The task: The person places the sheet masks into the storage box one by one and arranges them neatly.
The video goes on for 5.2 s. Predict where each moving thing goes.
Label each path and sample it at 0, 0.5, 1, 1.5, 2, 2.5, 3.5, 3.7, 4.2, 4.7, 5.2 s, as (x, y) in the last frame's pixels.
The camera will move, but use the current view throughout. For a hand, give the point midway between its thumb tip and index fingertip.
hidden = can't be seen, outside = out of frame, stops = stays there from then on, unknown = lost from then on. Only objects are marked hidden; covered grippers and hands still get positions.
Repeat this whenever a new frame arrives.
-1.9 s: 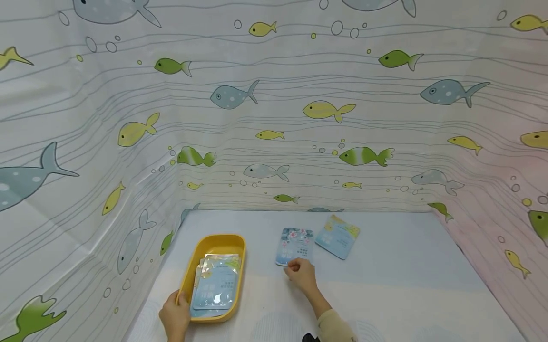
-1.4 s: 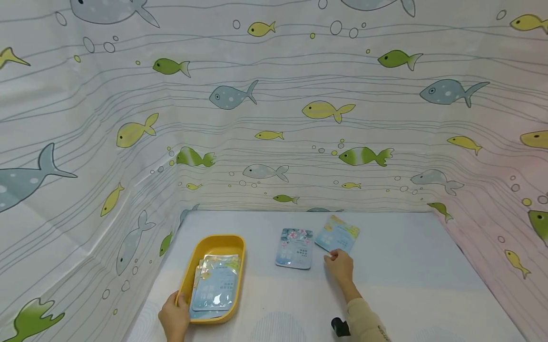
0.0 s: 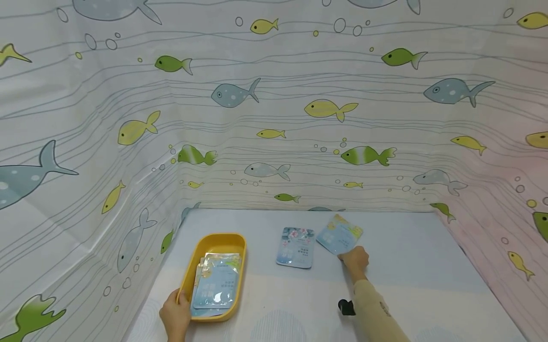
blue and yellow sheet mask packet: (340, 236) (339, 236) (339, 235) (340, 236) (340, 235) (340, 240) (339, 237) (339, 238) (339, 236) (324, 237) (298, 239)
right hand: (344, 258) (347, 260) (339, 257) (341, 259) (342, 260) (345, 263) (346, 256) (347, 257) (348, 257) (335, 260) (310, 261)

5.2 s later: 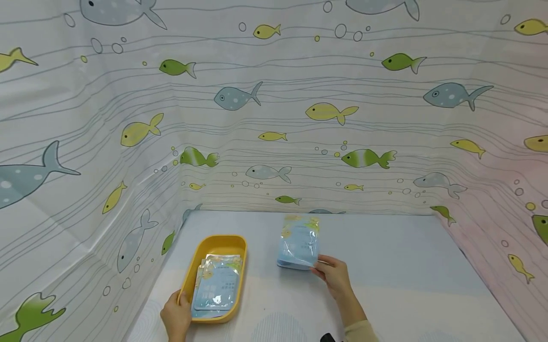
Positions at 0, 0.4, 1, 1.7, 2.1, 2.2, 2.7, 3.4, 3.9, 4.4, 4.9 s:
blue and yellow sheet mask packet: (299, 240) (272, 248) (231, 263) (217, 277) (216, 280) (215, 286) stops
right hand: (311, 263) (286, 268) (245, 281) (227, 289) (228, 295) (229, 295) (259, 280) (299, 265) (306, 266) (308, 268) (308, 271)

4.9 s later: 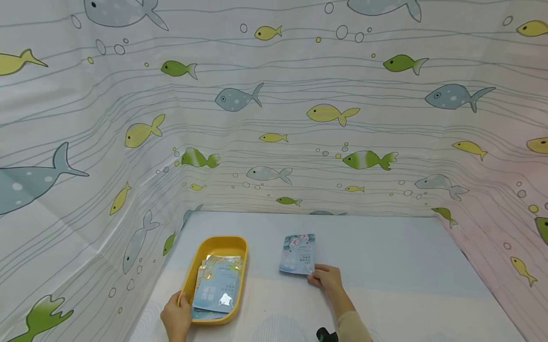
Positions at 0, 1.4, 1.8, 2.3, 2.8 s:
blue sheet mask packet with pink flowers: (298, 255) (255, 258) (233, 266) (221, 275) hidden
right hand: (309, 273) (269, 276) (246, 284) (231, 290) unknown

